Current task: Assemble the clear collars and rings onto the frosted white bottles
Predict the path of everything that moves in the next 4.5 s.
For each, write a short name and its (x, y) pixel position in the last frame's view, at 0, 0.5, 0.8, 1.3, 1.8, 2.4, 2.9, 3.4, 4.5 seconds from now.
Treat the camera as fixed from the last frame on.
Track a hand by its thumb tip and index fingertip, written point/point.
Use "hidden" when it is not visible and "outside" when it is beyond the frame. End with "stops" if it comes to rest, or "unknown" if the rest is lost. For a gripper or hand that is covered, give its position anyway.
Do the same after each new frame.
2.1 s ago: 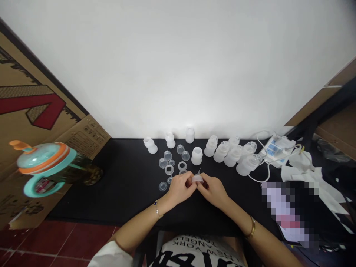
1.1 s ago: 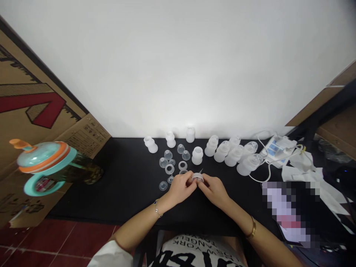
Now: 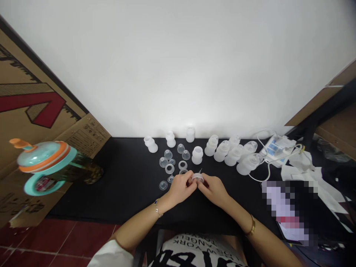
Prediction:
left hand: (194, 180)/(189, 184) (194, 180)/(188, 184) (195, 181)/(188, 184) (195, 180)/(189, 184) (195, 180)/(189, 185) (193, 177)/(194, 176) (192, 176)/(191, 177) (194, 176)/(192, 172) (194, 176)/(194, 171)
right hand: (198, 181)/(205, 187) (197, 180)/(204, 186) (198, 180)/(204, 187) (198, 181)/(204, 187) (198, 181)/(204, 187) (196, 180)/(200, 186) (196, 179)/(197, 179) stops

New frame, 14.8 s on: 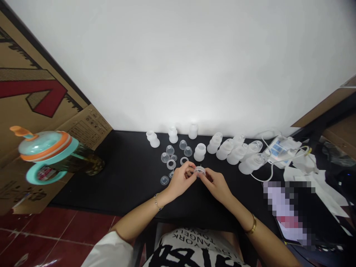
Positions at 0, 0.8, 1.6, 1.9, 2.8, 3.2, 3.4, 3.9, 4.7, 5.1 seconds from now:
left hand: (198, 172)/(196, 170) (198, 174)/(198, 175) (197, 174)/(197, 176) (197, 174)/(196, 177) (197, 174)/(195, 178) stops

